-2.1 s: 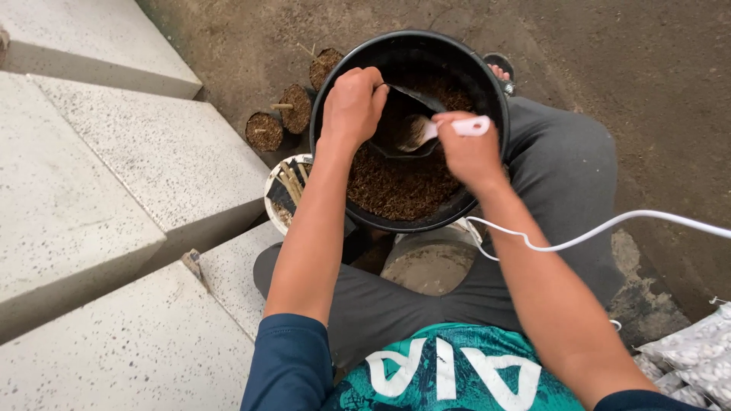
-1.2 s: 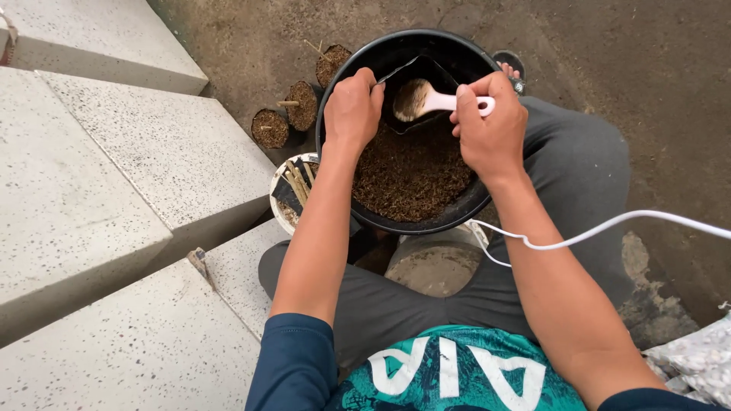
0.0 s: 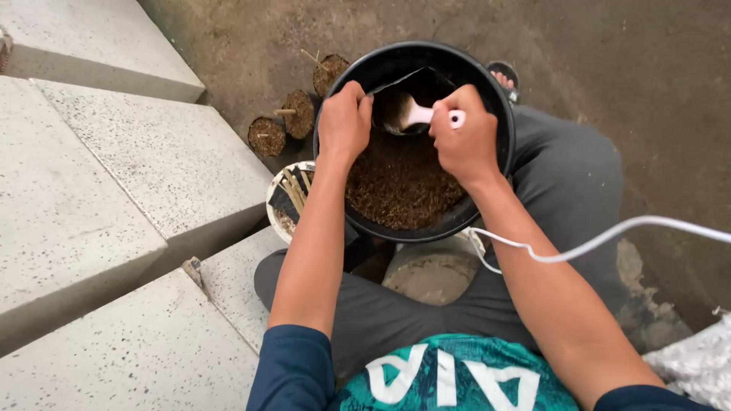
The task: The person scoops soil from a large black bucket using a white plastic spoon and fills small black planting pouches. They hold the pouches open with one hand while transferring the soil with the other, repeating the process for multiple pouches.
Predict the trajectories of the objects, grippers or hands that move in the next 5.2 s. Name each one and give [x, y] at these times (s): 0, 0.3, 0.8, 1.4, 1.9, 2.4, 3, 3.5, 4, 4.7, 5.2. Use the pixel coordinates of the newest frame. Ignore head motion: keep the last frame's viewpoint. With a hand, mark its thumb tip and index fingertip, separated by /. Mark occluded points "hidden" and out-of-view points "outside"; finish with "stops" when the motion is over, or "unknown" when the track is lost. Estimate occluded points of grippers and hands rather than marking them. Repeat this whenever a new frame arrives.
white plastic spoon: [421, 114] [418, 115] [410, 111] [416, 110] [425, 112] [449, 90] [447, 99] [433, 123] [439, 90] [421, 101] [416, 100]
black planting pouch: [410, 102] [408, 96] [410, 96] [407, 91] [406, 95] [394, 92] [408, 91] [410, 92] [404, 97] [408, 92] [408, 92]
left hand: [365, 93]/[357, 109] [368, 91]/[355, 99] [375, 73]/[364, 90] [376, 74]/[362, 92] [372, 75]/[365, 90] [386, 109]/[367, 115] [384, 80]/[367, 63] [386, 71]/[377, 73] [370, 115]/[359, 127] [377, 72]/[367, 88] [375, 73]/[366, 92]
right hand: [438, 104]/[441, 117] [435, 109]/[436, 114] [415, 117]/[418, 123] [423, 114]/[428, 122] [430, 120]/[434, 125] [457, 88]/[465, 87] [462, 83]/[463, 92] [416, 116]/[415, 122] [432, 85]/[430, 92] [417, 110]/[422, 100] [415, 106]/[417, 99]

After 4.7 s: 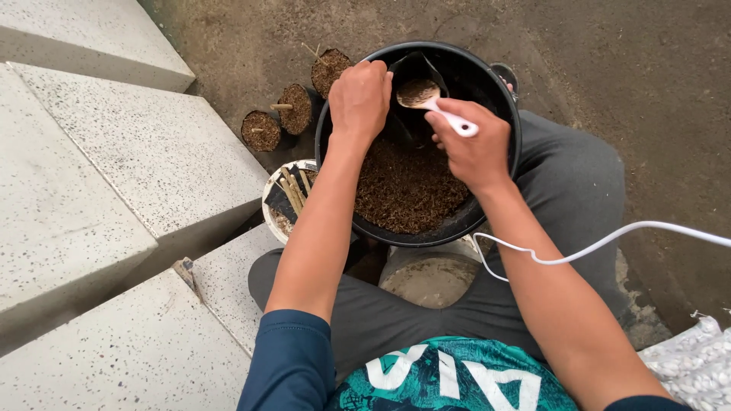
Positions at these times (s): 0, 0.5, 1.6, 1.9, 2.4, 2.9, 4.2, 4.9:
white plastic spoon: [435, 106] [431, 106] [453, 197] [450, 213] [429, 211] [431, 196] [460, 180] [411, 206]
left hand: [387, 73]/[376, 89] [386, 74]/[376, 93] [373, 234]/[354, 213] [390, 240]/[367, 218] [392, 238]/[362, 213] [358, 228]/[342, 210] [399, 98]/[371, 126] [379, 113]/[365, 129]
right hand: [431, 115]/[435, 106] [429, 111]/[431, 104] [469, 202]/[462, 191] [468, 217]/[460, 208] [451, 208]/[445, 202] [461, 194]/[452, 188] [477, 187]/[472, 177] [428, 213]/[417, 206]

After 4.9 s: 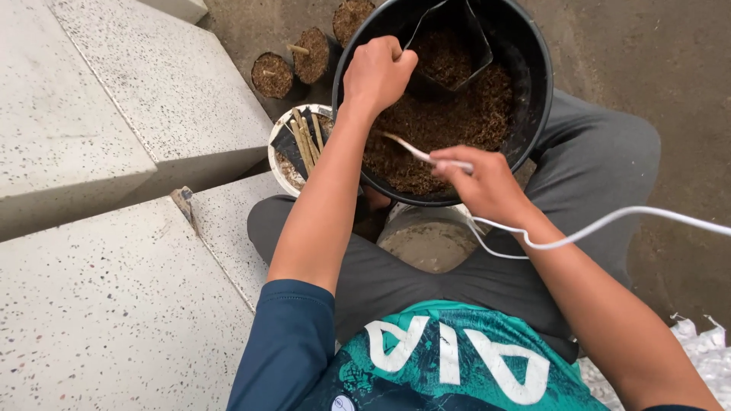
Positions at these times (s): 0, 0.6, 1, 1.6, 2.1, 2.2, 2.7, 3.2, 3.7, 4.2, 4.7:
white plastic spoon: [425, 156] [480, 128] [510, 58] [505, 131] [458, 168] [451, 162] [443, 159] [538, 79] [525, 66] [431, 142] [430, 154]
right hand: [442, 165]/[431, 158] [517, 132]/[501, 125] [532, 64]/[527, 55] [529, 136]/[524, 130] [474, 163]/[464, 161] [466, 157]/[456, 158] [465, 155]/[454, 154] [580, 90]/[567, 81] [548, 97]/[544, 82] [445, 147]/[435, 141] [450, 151]/[438, 151]

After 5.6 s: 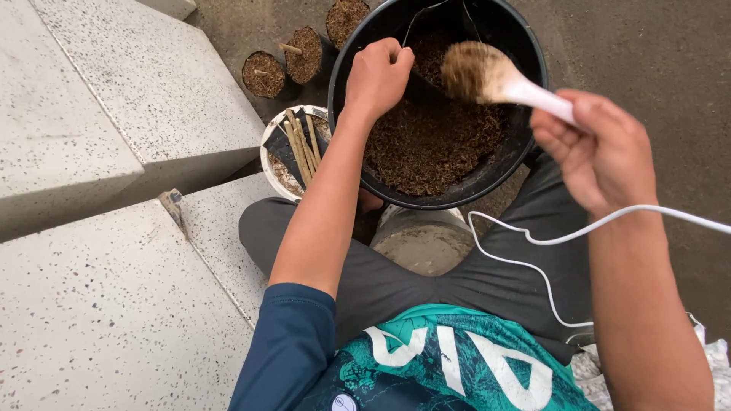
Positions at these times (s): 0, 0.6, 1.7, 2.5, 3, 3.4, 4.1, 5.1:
white plastic spoon: [527, 92] [539, 100] [452, 173] [480, 59] [448, 84] [458, 68] [466, 56] [451, 78]
right hand: [575, 105]/[559, 99] [564, 117]/[560, 104] [474, 169]/[462, 169] [492, 95]/[488, 73] [463, 108]/[457, 94] [472, 101]/[468, 81] [477, 93]/[473, 73] [467, 100]/[463, 85]

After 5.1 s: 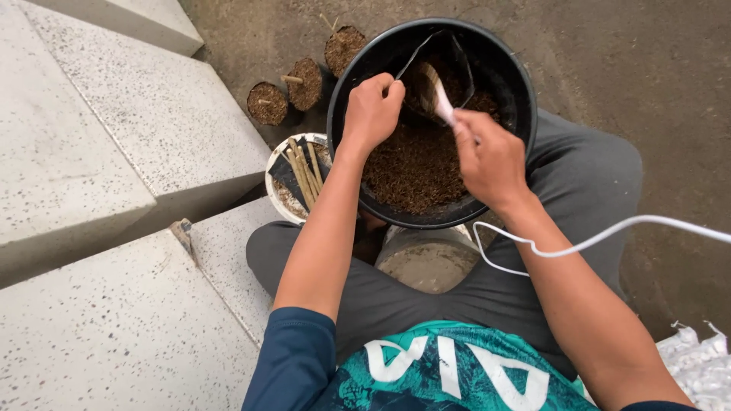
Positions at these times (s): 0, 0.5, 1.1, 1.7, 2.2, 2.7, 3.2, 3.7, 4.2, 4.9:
white plastic spoon: [443, 107] [439, 113] [452, 95] [462, 106] [462, 109] [447, 120] [445, 114] [461, 96] stops
left hand: [397, 84]/[381, 101] [393, 89]/[389, 112] [393, 90]/[392, 112] [396, 91]/[395, 111] [396, 90]/[396, 111] [399, 90]/[385, 106] [396, 92]/[396, 114] stops
right hand: [460, 127]/[455, 113] [451, 125]/[445, 115] [470, 114]/[459, 101] [465, 131]/[464, 118] [469, 131]/[467, 122] [464, 136]/[454, 124] [458, 124]/[451, 116] [485, 105]/[473, 92] [477, 103]/[465, 94] [472, 116]/[470, 99]

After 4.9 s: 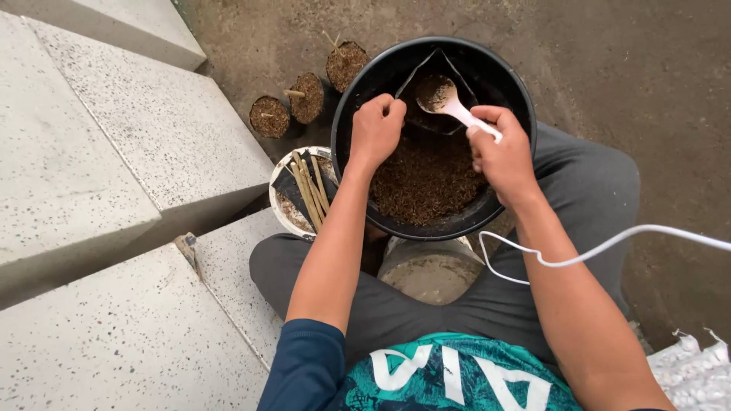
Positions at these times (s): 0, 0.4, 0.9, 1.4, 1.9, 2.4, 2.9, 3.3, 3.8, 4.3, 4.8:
white plastic spoon: [459, 111] [447, 108] [454, 113] [456, 114] [459, 118] [478, 117] [437, 174] [415, 198] [438, 177] [475, 166] [531, 110]
left hand: [396, 108]/[394, 127] [396, 107]/[394, 126] [397, 108]/[394, 128] [396, 109]/[395, 128] [397, 107]/[396, 127] [398, 100]/[398, 128] [332, 146]/[349, 158] [333, 146]/[350, 157] [335, 145]/[351, 155] [341, 145]/[352, 160] [401, 94]/[380, 127]
right hand: [472, 129]/[470, 112] [446, 121]/[450, 103] [452, 116]/[455, 110] [454, 119]/[455, 115] [467, 113]/[458, 122] [489, 120]/[483, 111] [447, 185]/[444, 166] [427, 207]/[416, 197] [457, 178]/[449, 169] [501, 158]/[490, 157] [557, 109]/[549, 105]

